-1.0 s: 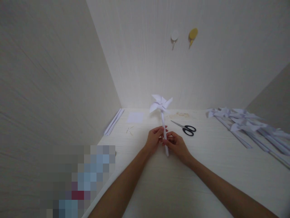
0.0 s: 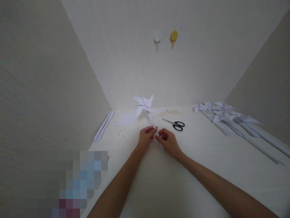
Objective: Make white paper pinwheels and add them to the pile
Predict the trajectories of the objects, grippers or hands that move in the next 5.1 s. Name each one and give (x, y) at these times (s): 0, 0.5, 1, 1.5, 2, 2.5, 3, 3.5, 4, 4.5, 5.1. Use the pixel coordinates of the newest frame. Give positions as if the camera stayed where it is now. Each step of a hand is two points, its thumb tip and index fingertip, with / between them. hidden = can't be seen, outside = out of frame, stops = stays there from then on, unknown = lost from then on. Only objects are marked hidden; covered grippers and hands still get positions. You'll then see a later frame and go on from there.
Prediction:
white paper pinwheel: (148, 113) (161, 111) (210, 120) (212, 124) stops
left hand: (158, 129)/(157, 129) (158, 130)/(158, 128) (159, 131)/(158, 130) (158, 131)/(158, 130) (158, 132)/(159, 130) (159, 132)/(159, 132) (154, 130)/(155, 133) (151, 127)/(152, 129) (110, 122)/(112, 122) (128, 124)/(128, 125) (130, 121)/(129, 123)
right hand: (156, 137)/(159, 137) (170, 133)/(168, 131) (223, 140)/(222, 139) (230, 143)/(228, 143) (230, 142)/(231, 142) (212, 137)/(212, 139) (155, 133)/(158, 138) stops

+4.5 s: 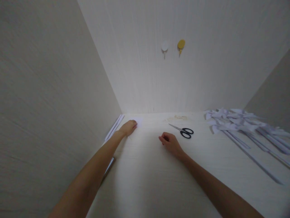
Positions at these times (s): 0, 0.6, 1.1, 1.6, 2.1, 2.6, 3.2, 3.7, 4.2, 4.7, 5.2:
square white paper sheet: (136, 122) (138, 121) (138, 121) (138, 120) (138, 120) (139, 120) (138, 121) (137, 121) (153, 114) (158, 132) (158, 144)
left hand: (136, 126)/(136, 127) (138, 124)/(137, 126) (137, 122)/(136, 124) (137, 120)/(136, 121) (137, 119)/(136, 120) (137, 120)/(136, 120) (139, 123)/(135, 124) (136, 120)/(136, 122) (144, 113)/(143, 114) (152, 129)/(150, 129) (157, 135)/(157, 132)
right hand: (160, 137)/(164, 142) (160, 137)/(164, 142) (159, 137)/(163, 142) (160, 137)/(163, 142) (159, 137)/(163, 142) (159, 137)/(163, 142) (159, 137)/(163, 142) (160, 137)/(164, 142) (166, 129)/(165, 129) (168, 129)/(169, 132) (166, 133)/(167, 135)

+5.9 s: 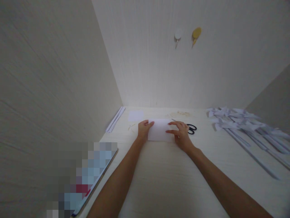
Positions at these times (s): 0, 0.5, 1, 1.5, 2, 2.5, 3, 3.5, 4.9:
square white paper sheet: (160, 130) (162, 133) (165, 135) (165, 135) (166, 136) (166, 136) (166, 136) (172, 128) (166, 128)
left hand: (156, 123)/(153, 125) (161, 128)/(160, 130) (165, 129)/(166, 132) (164, 128)/(165, 133) (167, 130)/(165, 134) (166, 130)/(164, 135) (166, 129)/(165, 134) (166, 124)/(167, 129) (161, 123)/(162, 127)
right hand: (174, 132)/(166, 133) (167, 133)/(167, 134) (169, 131)/(169, 132) (169, 130)/(170, 132) (169, 130)/(170, 133) (169, 130)/(170, 133) (169, 129)/(170, 132) (166, 127)/(167, 125) (170, 125)/(169, 129)

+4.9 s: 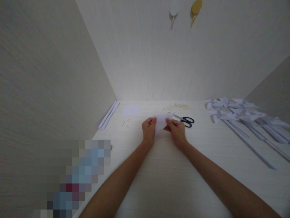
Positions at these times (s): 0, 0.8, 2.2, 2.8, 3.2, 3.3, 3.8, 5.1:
square white paper sheet: (161, 122) (163, 122) (162, 133) (150, 125) (153, 129) (154, 129) (161, 134) (147, 123)
left hand: (156, 118)/(157, 122) (157, 118)/(159, 123) (160, 119)/(159, 123) (142, 113)/(143, 116) (150, 115)/(151, 118) (152, 116)/(151, 119) (162, 122)/(161, 122) (142, 112)/(140, 115)
right hand: (166, 120)/(165, 123) (173, 116)/(175, 117) (162, 126)/(165, 132) (163, 129)/(167, 134) (165, 125)/(161, 122) (164, 127)/(162, 124) (161, 127)/(164, 131) (165, 129)/(168, 133)

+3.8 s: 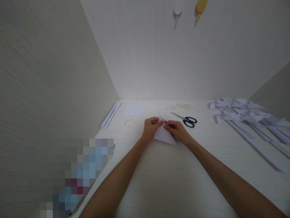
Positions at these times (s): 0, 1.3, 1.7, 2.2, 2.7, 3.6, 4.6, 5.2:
square white paper sheet: (164, 134) (150, 122) (161, 131) (166, 124) (164, 127) (161, 120) (164, 125) (158, 121)
left hand: (164, 122)/(164, 122) (144, 111)/(143, 114) (160, 117)/(158, 122) (163, 121)/(166, 120) (163, 122)/(162, 122) (160, 118)/(162, 119) (163, 123)/(161, 119) (156, 116)/(151, 115)
right hand: (164, 126)/(166, 130) (167, 128)/(171, 133) (165, 127)/(172, 127) (170, 121)/(175, 121) (164, 130)/(170, 124) (164, 129)/(167, 125) (168, 121)/(168, 123) (169, 124)/(169, 115)

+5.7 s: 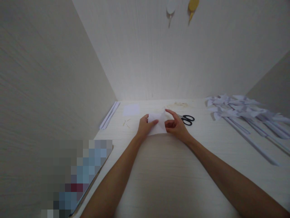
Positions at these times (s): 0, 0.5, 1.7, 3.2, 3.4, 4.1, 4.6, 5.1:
square white paper sheet: (158, 122) (159, 128) (162, 129) (163, 130) (162, 131) (168, 128) (165, 130) (172, 133)
left hand: (159, 120)/(156, 117) (160, 125)/(158, 122) (165, 125)/(167, 123) (162, 125)/(167, 125) (163, 123)/(164, 127) (165, 125)/(161, 131) (159, 126)/(157, 128) (168, 136)/(170, 131)
right hand: (164, 130)/(166, 110) (162, 131)/(161, 132) (165, 122)/(167, 124) (166, 121)/(168, 124) (164, 122)/(167, 125) (168, 122)/(173, 126) (169, 125)/(171, 128) (167, 126)/(168, 125)

